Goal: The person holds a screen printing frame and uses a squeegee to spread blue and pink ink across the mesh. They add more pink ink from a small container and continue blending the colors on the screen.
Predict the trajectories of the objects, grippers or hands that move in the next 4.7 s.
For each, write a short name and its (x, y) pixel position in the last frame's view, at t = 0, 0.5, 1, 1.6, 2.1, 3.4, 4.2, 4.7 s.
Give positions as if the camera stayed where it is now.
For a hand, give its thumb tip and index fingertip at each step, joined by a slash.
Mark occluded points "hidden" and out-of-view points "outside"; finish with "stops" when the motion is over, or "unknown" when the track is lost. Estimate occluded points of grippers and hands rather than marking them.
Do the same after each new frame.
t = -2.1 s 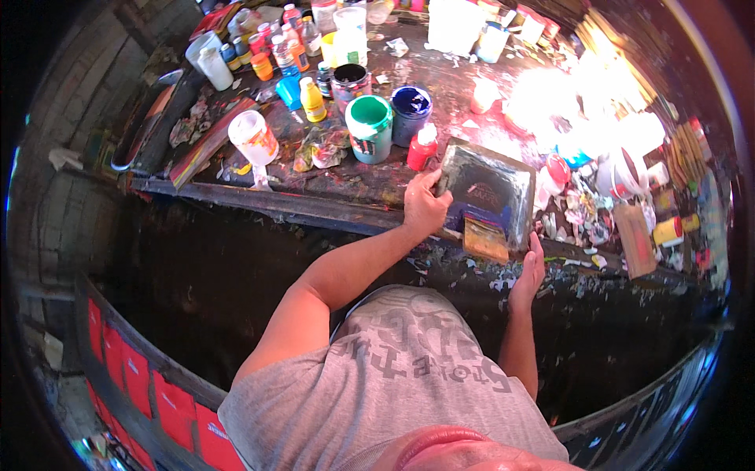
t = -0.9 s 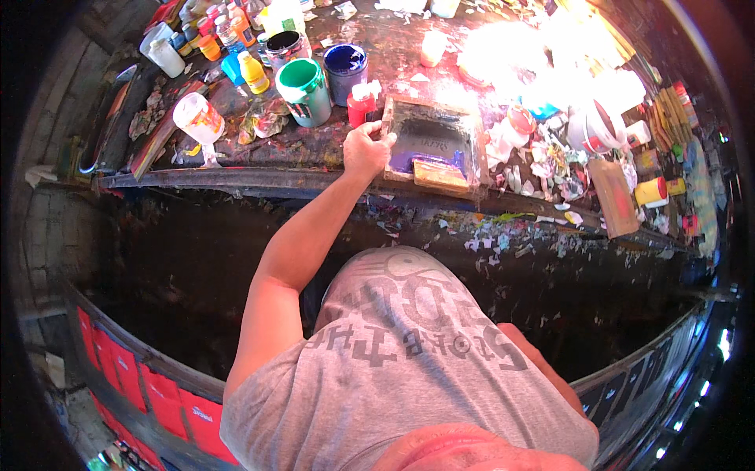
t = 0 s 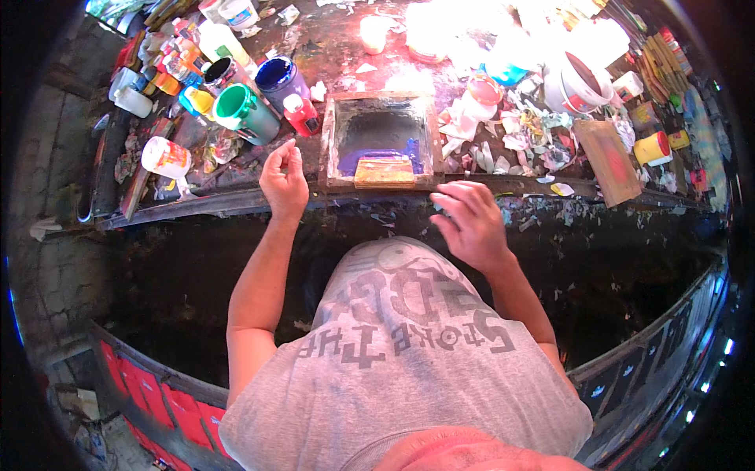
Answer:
wooden squeegee: (385, 171) (385, 171) (385, 171) (385, 171) (382, 169) hidden hidden (428, 136)
small pink ink jar: (374, 37) (374, 37) (374, 37) (374, 29) (356, 33) (332, 149) (350, 147) (348, 144)
orange jar lid: (373, 25) (373, 25) (373, 25) (375, 20) (359, 20) (334, 123) (343, 127) (427, 114)
left hand: (300, 151)/(293, 142) (360, 76)/(307, 48) (370, 29)/(352, 36) (381, 29)/(385, 30) (370, 46)/(355, 26) (354, 166)/(333, 130) (370, 162)/(359, 130) (344, 152)/(347, 125)
right hand: (438, 219)/(438, 199) (398, 213)/(391, 199) (441, 266)/(440, 254) (448, 223)/(450, 209) (393, 192)/(387, 173) (345, 157)/(367, 113) (364, 155)/(357, 117) (432, 147)/(436, 101)

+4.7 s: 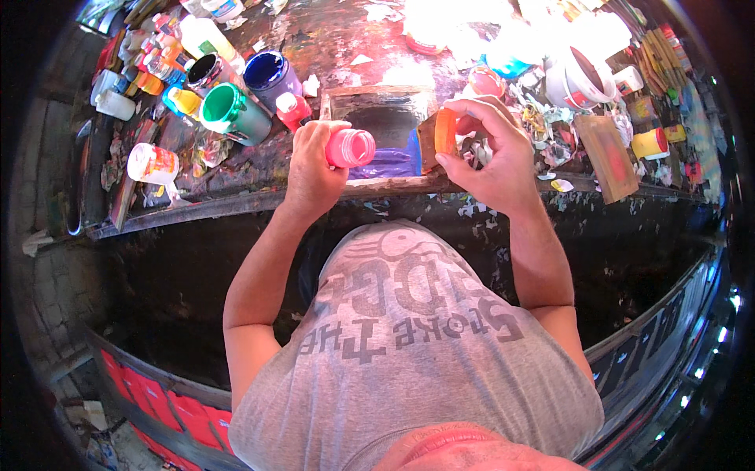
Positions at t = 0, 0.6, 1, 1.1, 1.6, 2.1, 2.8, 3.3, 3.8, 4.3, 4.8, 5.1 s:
small pink ink jar: (348, 148) (354, 148) (355, 148) (357, 148) (360, 148) (363, 150) (352, 145) (353, 156) (334, 158) (244, 151) (153, 119) (176, 130)
orange jar lid: (446, 133) (461, 145) (461, 149) (462, 150) (463, 153) (466, 159) (412, 153) (369, 151) (338, 149) (239, 134) (149, 107) (171, 121)
left hand: (342, 153)/(345, 125) (343, 148)/(352, 124) (341, 149)/(354, 123) (342, 149)/(354, 123) (342, 149)/(357, 123) (345, 151)/(360, 125) (357, 160)/(352, 128) (354, 163)/(356, 129) (349, 166)/(339, 132) (269, 151)/(240, 127) (166, 104)/(156, 103) (184, 122)/(181, 119)
right hand: (439, 154)/(445, 106) (457, 165)/(464, 119) (454, 170)/(464, 126) (454, 171)/(464, 127) (454, 173)/(465, 131) (456, 176)/(467, 136) (406, 171)/(414, 131) (386, 170)/(361, 136) (356, 167)/(335, 129) (338, 155)/(328, 95) (442, 121)/(451, 82) (472, 144)/(487, 115)

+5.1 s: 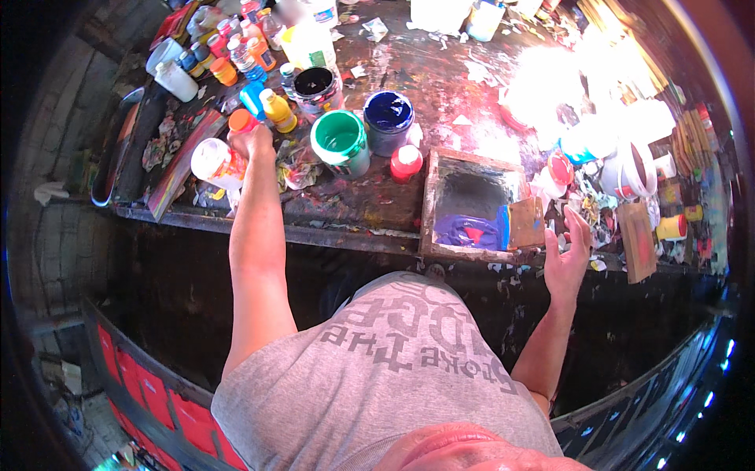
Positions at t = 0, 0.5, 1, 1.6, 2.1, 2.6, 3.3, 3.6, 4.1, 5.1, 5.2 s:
wooden screen printing frame: (474, 207) (474, 207) (480, 205) (565, 240) (631, 347) (631, 392) (627, 414) (622, 423) (617, 431) (621, 425) (621, 425)
wooden squeegee: (523, 224) (523, 224) (519, 223) (556, 288) (603, 369) (612, 393) (611, 410) (610, 416) (605, 432) (604, 421) (605, 421)
left hand: (253, 124)/(250, 120) (256, 136)/(239, 132) (413, 218)/(407, 194) (478, 228)/(478, 182) (585, 301)/(596, 274) (618, 344)/(626, 332) (620, 377)/(623, 376) (618, 385)/(622, 384) (615, 394)/(618, 393) (616, 388)/(620, 386) (616, 388)/(620, 386)
right hand: (549, 230)/(565, 207) (527, 226)/(544, 210) (526, 228)/(536, 214) (543, 305)/(551, 294) (576, 377)/(592, 367) (587, 400)/(601, 395) (593, 414)/(603, 413) (591, 420)/(602, 418) (590, 430)/(598, 431) (585, 426)/(596, 423) (586, 425)/(597, 423)

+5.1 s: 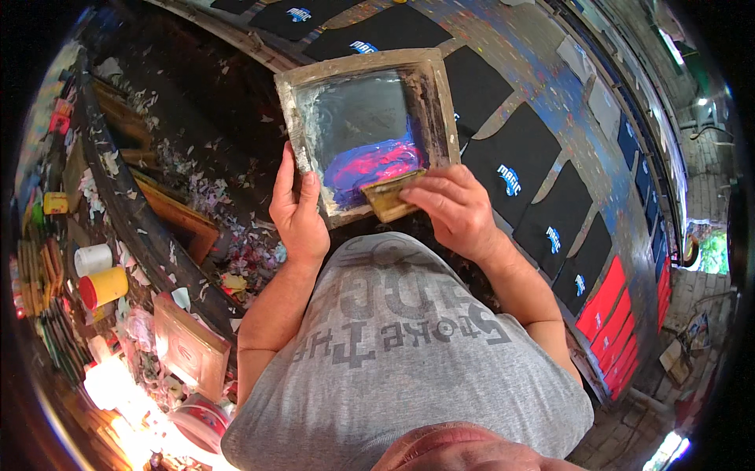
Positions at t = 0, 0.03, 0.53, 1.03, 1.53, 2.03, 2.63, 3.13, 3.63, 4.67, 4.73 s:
wooden squeegee: (394, 194) (394, 190) (385, 191) (387, 181) (391, 175) (392, 203) (375, 205) (381, 176) (384, 187) (382, 202) (384, 207)

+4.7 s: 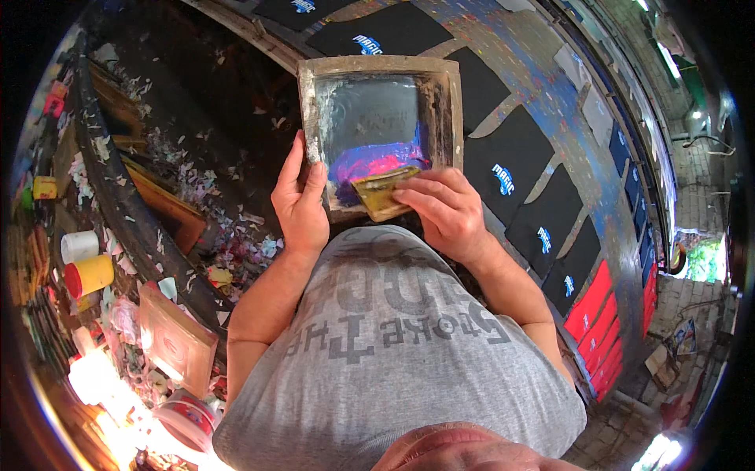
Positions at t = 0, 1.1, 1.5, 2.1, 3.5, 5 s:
wooden squeegee: (387, 193) (381, 183) (382, 188) (407, 194) (384, 200) (397, 192)
left hand: (318, 163)/(301, 134) (311, 170)/(292, 140) (311, 168)/(292, 138) (316, 171)/(299, 144) (308, 172)/(288, 141) (306, 175)/(286, 144)

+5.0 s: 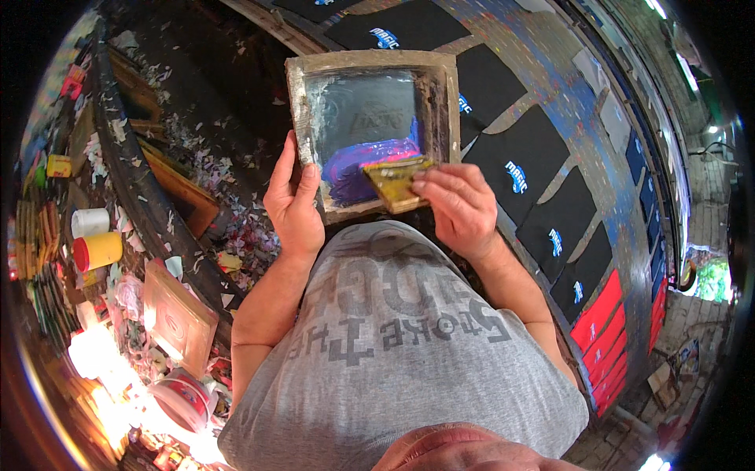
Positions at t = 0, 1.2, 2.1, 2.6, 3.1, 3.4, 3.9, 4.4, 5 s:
wooden squeegee: (399, 184) (384, 196) (394, 172) (397, 183) (398, 180) (403, 190) (387, 192) (383, 192) (392, 173)
right hand: (420, 197)/(410, 182) (414, 206)/(398, 195) (422, 189)/(410, 172) (425, 180)/(414, 163) (426, 188)/(415, 173) (426, 206)/(413, 189) (412, 216)/(403, 196) (399, 230)/(390, 207) (417, 207)/(405, 176)

